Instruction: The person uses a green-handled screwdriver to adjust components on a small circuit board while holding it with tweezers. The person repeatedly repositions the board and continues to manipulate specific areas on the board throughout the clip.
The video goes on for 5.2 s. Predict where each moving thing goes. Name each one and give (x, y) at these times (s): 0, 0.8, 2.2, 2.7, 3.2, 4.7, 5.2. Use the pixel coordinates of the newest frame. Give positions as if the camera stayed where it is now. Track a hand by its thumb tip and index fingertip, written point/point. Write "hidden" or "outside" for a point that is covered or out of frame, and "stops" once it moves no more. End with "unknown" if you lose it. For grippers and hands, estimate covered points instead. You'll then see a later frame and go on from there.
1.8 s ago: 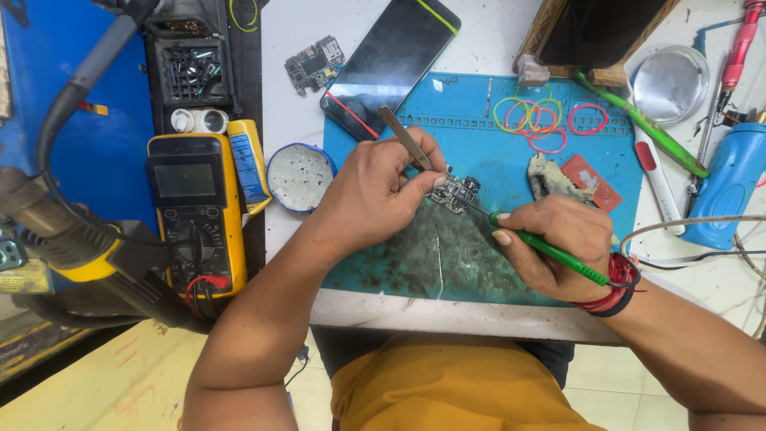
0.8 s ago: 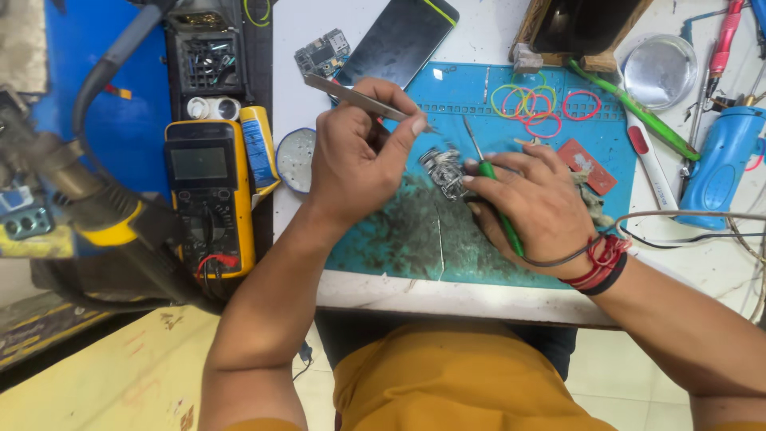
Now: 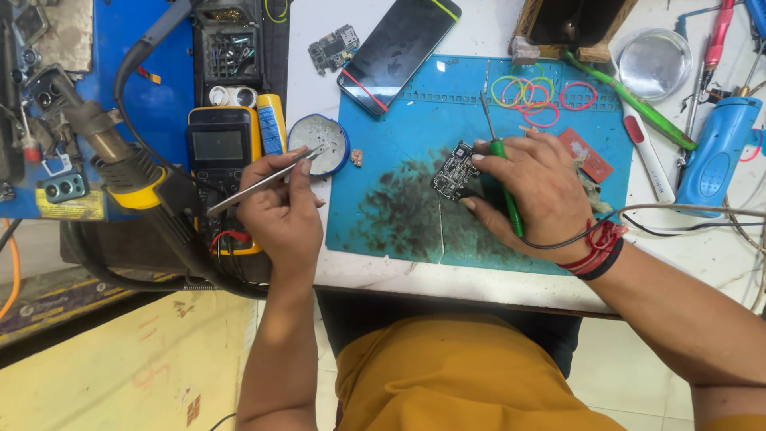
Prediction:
metal tweezers: (263, 182) (271, 178) (390, 172) (382, 170) (416, 103) (415, 108) (414, 109)
green-handled screwdriver with cord: (504, 171) (503, 172) (538, 197) (533, 195) (540, 200) (527, 205) (525, 205)
left hand: (306, 163)/(292, 159) (313, 158)/(304, 157) (426, 173)/(419, 171) (423, 168)/(416, 167) (443, 134)/(435, 122) (443, 140)/(435, 129) (442, 141)/(435, 130)
right hand: (474, 202)/(479, 159) (473, 203)/(479, 159) (501, 190)/(510, 187) (498, 188)/(508, 184) (500, 193)/(511, 187) (492, 199)/(500, 190) (494, 199)/(502, 191)

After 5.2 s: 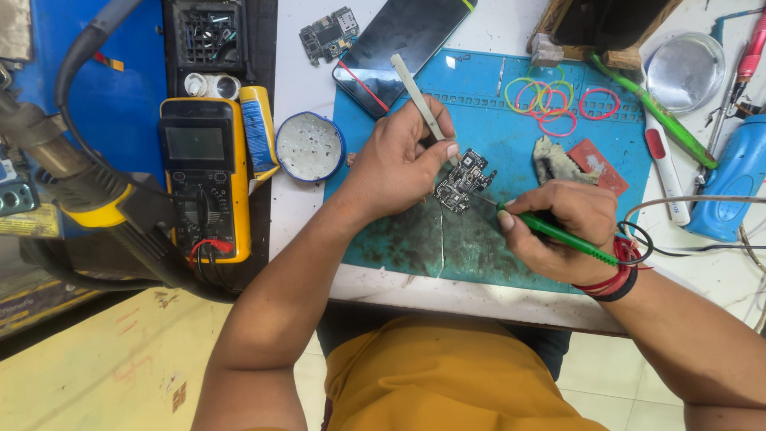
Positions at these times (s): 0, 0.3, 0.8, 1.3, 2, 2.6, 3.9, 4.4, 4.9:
green-handled screwdriver with cord: (542, 226) (542, 226) (539, 235) (544, 233) (542, 229) (541, 229) (550, 226) (526, 184) (517, 178)
right hand: (506, 216)/(518, 209) (506, 216)/(518, 209) (504, 219)/(514, 215) (510, 216)/(522, 211) (506, 215)/(518, 209) (504, 214)/(516, 209) (510, 204)/(520, 197) (486, 196)/(502, 147) (488, 191)/(495, 152)

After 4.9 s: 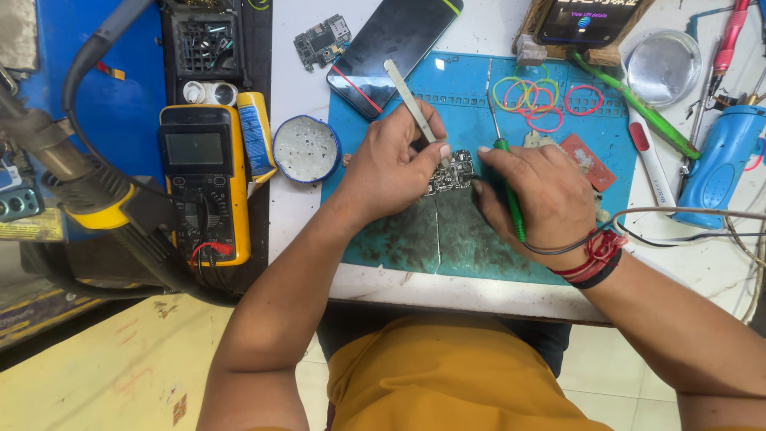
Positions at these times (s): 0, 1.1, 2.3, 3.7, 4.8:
green-handled screwdriver with cord: (506, 174) (507, 169) (559, 183) (553, 205) (551, 209)
small black circuit board: (449, 174) (449, 171) (462, 165) stops
right hand: (480, 188)/(484, 149) (475, 187)/(486, 144) (534, 172)/(542, 155) (519, 190)/(531, 187) (515, 196)/(529, 192)

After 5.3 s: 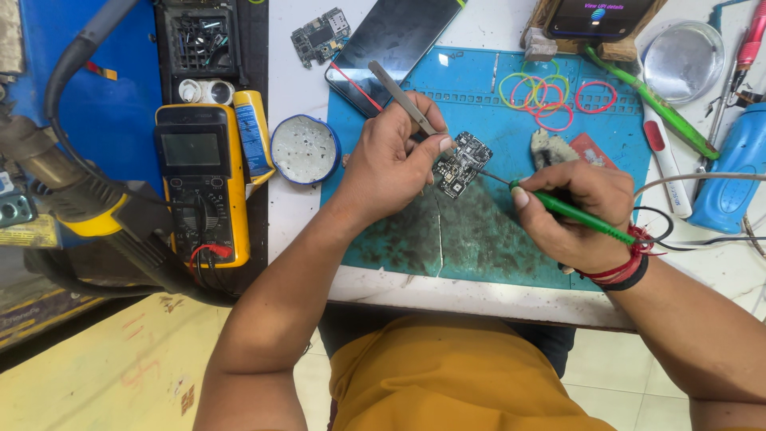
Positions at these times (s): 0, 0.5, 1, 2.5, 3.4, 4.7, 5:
green-handled screwdriver with cord: (554, 206) (553, 208) (554, 213) (549, 214) (549, 213) (545, 187) (518, 188)
right hand: (520, 190)/(531, 186) (519, 194)/(531, 191) (518, 198)/(531, 194) (512, 200)/(524, 195) (513, 200)/(524, 194) (514, 186)/(514, 154) (491, 197)/(488, 170)

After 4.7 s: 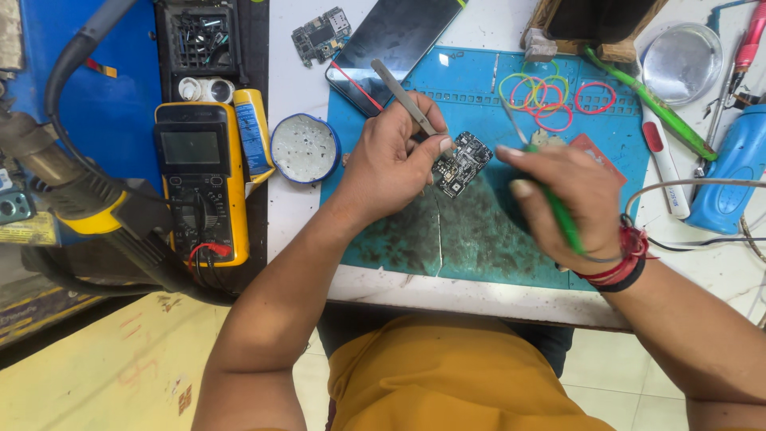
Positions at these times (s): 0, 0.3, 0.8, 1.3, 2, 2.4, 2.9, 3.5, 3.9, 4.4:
green-handled screwdriver with cord: (546, 187) (519, 188) (515, 180) (555, 207) stops
right hand: (515, 186)/(515, 154) (492, 197)/(489, 169) (484, 198)/(485, 162) (523, 190)/(532, 177) (512, 199)/(524, 191) stops

